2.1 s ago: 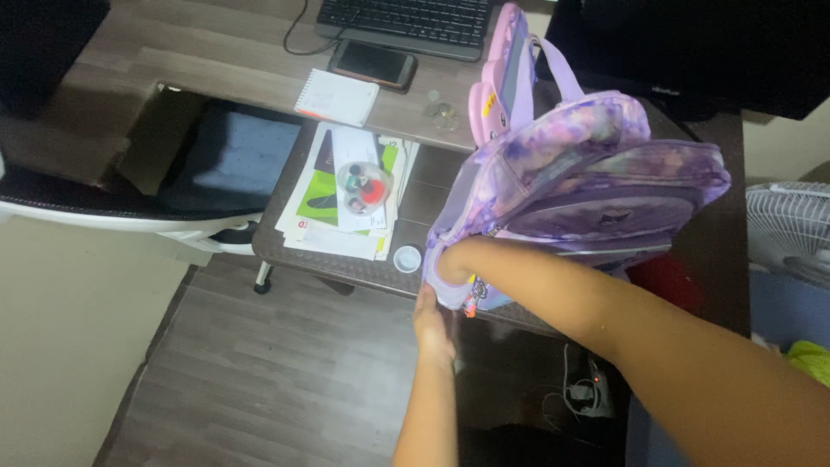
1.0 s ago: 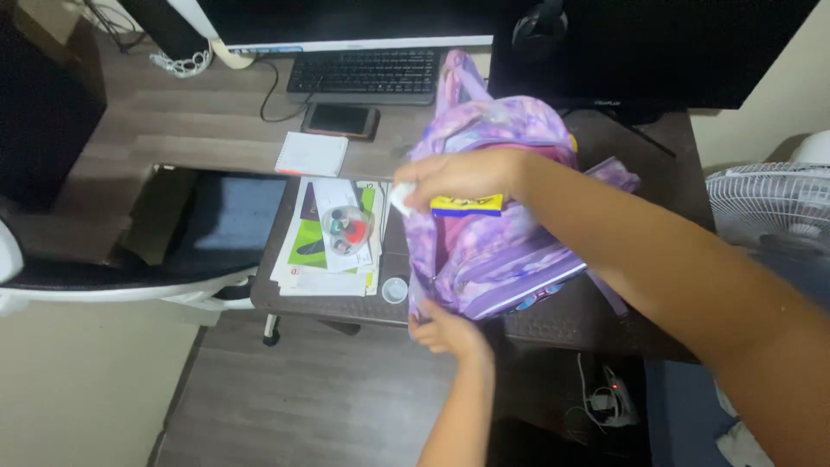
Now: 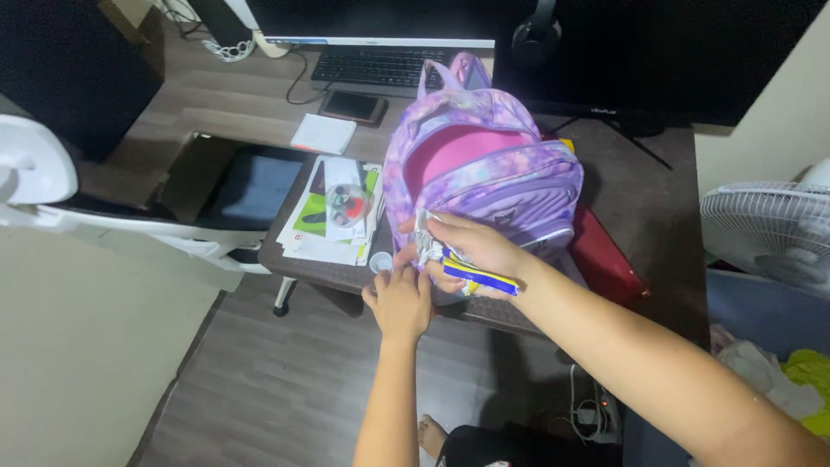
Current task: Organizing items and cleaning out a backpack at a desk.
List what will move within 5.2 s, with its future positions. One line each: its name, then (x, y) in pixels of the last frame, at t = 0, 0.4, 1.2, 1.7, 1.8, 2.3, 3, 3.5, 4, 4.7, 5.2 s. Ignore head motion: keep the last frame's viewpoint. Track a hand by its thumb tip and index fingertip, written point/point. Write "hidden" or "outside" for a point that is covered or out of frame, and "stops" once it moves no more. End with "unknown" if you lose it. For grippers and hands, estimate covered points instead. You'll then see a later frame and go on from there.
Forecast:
purple tie-dye backpack: (482, 184) (473, 181) (509, 219) (512, 220) (512, 221) (508, 223) (506, 225) (511, 222) (504, 210) (486, 196) (471, 193)
yellow-blue wrapper with crumpled scraps: (467, 271) (479, 282) hidden hidden hidden hidden hidden hidden (398, 287) (450, 277) (438, 251)
left hand: (426, 276)/(415, 270) (427, 288)/(408, 262) (419, 333)/(419, 304) (422, 332)/(424, 307) (421, 332)/(424, 307) (428, 332)/(424, 315) (439, 319)/(419, 311) (435, 322)/(426, 313) (427, 319)/(400, 294) (384, 295)/(392, 270) (436, 292)/(420, 256)
right hand: (433, 221)/(404, 229) (449, 246)/(441, 253) (432, 283)/(433, 279) (428, 269)/(424, 265) (427, 266)/(426, 264) (427, 273)/(426, 271) (413, 273)/(412, 270) (412, 273)/(407, 267) (416, 267)/(409, 261) (381, 262)/(386, 253) (388, 209)/(402, 207)

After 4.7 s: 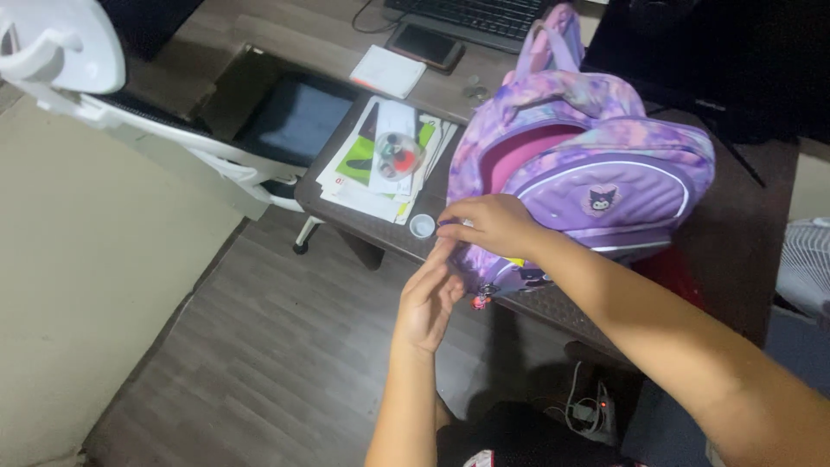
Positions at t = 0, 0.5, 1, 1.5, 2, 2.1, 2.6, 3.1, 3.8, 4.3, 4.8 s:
purple tie-dye backpack: (577, 179) (561, 173) (544, 168) (547, 183) (558, 181) (560, 185) (572, 176) (548, 183) (580, 183) (570, 185) (566, 182)
yellow-blue wrapper with crumpled scraps: (515, 261) (510, 232) (571, 310) hidden hidden hidden hidden (655, 221) hidden hidden (686, 376)
left hand: (440, 267)/(450, 240) (494, 273)/(485, 232) (463, 221)/(462, 203) (475, 232)/(458, 212) (468, 258)/(471, 214) (466, 258)/(472, 215) (499, 248)/(496, 227) (484, 265)/(479, 248) (542, 209)/(530, 210) (532, 216)/(522, 215) (509, 206)/(501, 207)
right hand: (443, 230)/(447, 221) (464, 175)/(479, 175) (536, 248)/(529, 232) (497, 245)/(485, 226) (493, 254)/(485, 248) (495, 258)/(494, 254) (508, 234)/(510, 224) (665, 166)/(662, 164) (620, 254)/(608, 223) (620, 276)/(617, 259) (626, 295)/(613, 285)

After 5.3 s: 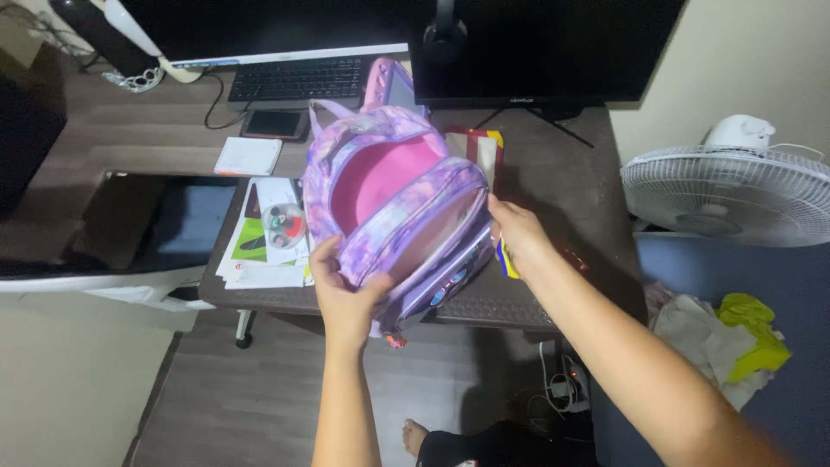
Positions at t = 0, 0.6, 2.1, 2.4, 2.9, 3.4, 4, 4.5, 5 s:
purple tie-dye backpack: (399, 214) (405, 217) (388, 265) (404, 250) (416, 229) (409, 222) (390, 221) (365, 159) (380, 160)
yellow-blue wrapper with crumpled scraps: (506, 258) (503, 229) (524, 258) (533, 220) (464, 244) (395, 267) (442, 284) (488, 300) (478, 310)
left hand: (393, 273)/(339, 237) (430, 294)/(395, 251) (360, 358)/(352, 324) (364, 335)/(362, 329) (402, 256)/(392, 240) (380, 289)/(322, 261) (359, 268)/(343, 254) (315, 205)/(300, 189) (344, 249)/(335, 225)
right hand: (489, 195)/(486, 208) (489, 167)/(489, 176) (469, 230)/(466, 231) (478, 191)/(477, 200) (376, 263)/(382, 256) (349, 306)/(351, 294) (347, 278)/(351, 278) (462, 222)/(465, 247) (435, 259)/(429, 250)

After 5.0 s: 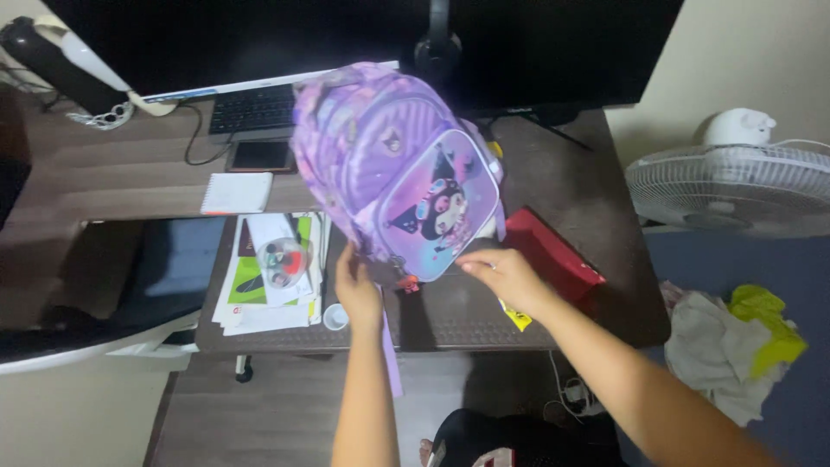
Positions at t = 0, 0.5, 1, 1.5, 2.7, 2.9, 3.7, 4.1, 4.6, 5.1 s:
purple tie-dye backpack: (396, 171) (398, 165) (403, 171) (415, 173) (414, 177) (415, 173) (437, 182) (425, 189) (434, 189) (448, 184)
yellow-blue wrapper with crumpled scraps: (516, 315) (485, 276) (459, 244) hidden (513, 172) (525, 197) hidden hidden hidden hidden
pink item with yellow-green loop handles: hidden hidden hidden hidden hidden hidden (477, 226) (471, 232) (466, 241) (471, 233)
left hand: (364, 265)/(352, 242) (376, 298)/(376, 287) (357, 316)/(358, 306) (408, 301)/(401, 285) (407, 261)/(396, 253) (418, 247)/(396, 239) (517, 298)/(509, 264) (457, 252)/(465, 258) (418, 239)/(418, 236) (438, 242)/(449, 243)
right hand: (467, 268)/(457, 259) (421, 268)/(396, 261) (416, 267)/(400, 258) (405, 262)/(404, 255) (500, 137)/(501, 139) (505, 168)/(506, 168) (488, 205)/(480, 196) (482, 219)/(473, 215) (490, 221)/(478, 212) (484, 233)/(467, 221)

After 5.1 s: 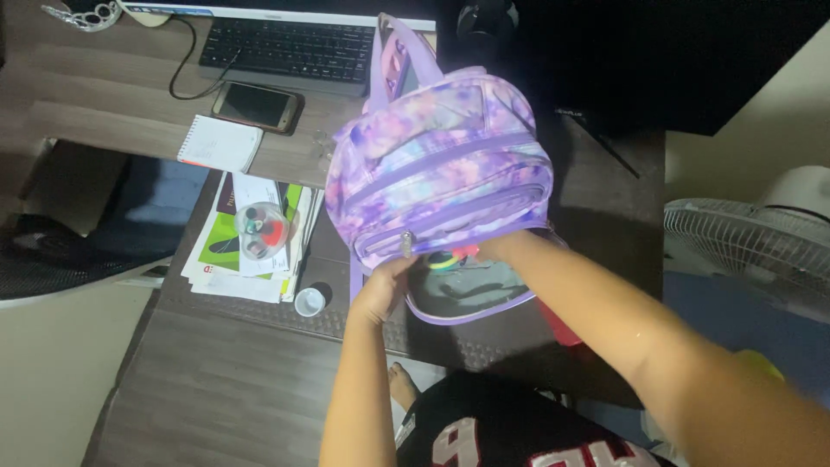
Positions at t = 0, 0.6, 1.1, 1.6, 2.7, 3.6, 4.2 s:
purple tie-dye backpack: (441, 192) (437, 170) (437, 175) (421, 181) (430, 179) (428, 185) (428, 189)
pink item with yellow-green loop handles: (454, 257) (466, 234) (464, 243) (454, 256) (427, 267) (460, 240) (459, 240)
left hand: (414, 260)/(428, 259) (416, 246)/(422, 240) (426, 256)/(426, 249) (399, 281)/(411, 253) (391, 265)/(399, 262) (440, 285)/(438, 246) (439, 274)/(445, 247)
right hand: (469, 262)/(453, 240) (470, 240)/(458, 201) (469, 243)/(456, 203) (473, 263)/(454, 217) (447, 293)/(473, 277) (473, 256)/(495, 244) (471, 256)/(491, 247)

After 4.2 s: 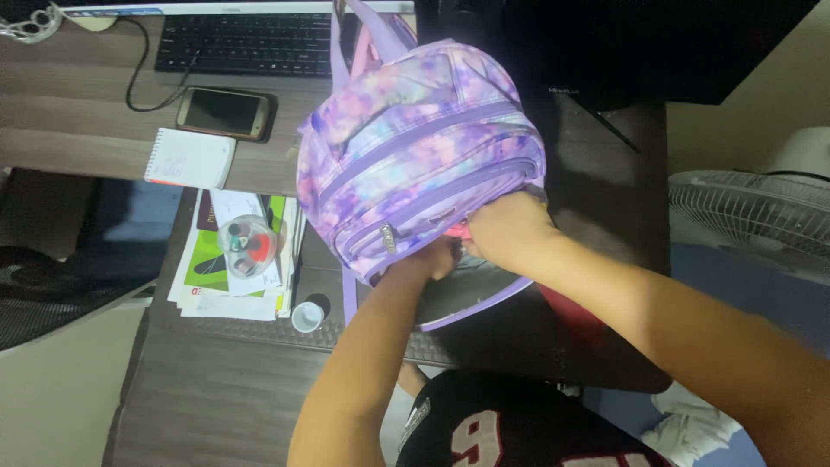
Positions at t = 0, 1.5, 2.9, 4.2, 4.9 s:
left hand: (440, 267)/(445, 238) (436, 245)/(440, 231) (417, 252)/(418, 229) (434, 270)/(443, 245) (448, 260)/(450, 238)
right hand: (471, 248)/(493, 237) (473, 243)/(492, 235) (470, 253)/(491, 241) (485, 248)/(504, 239) (485, 239)/(504, 234)

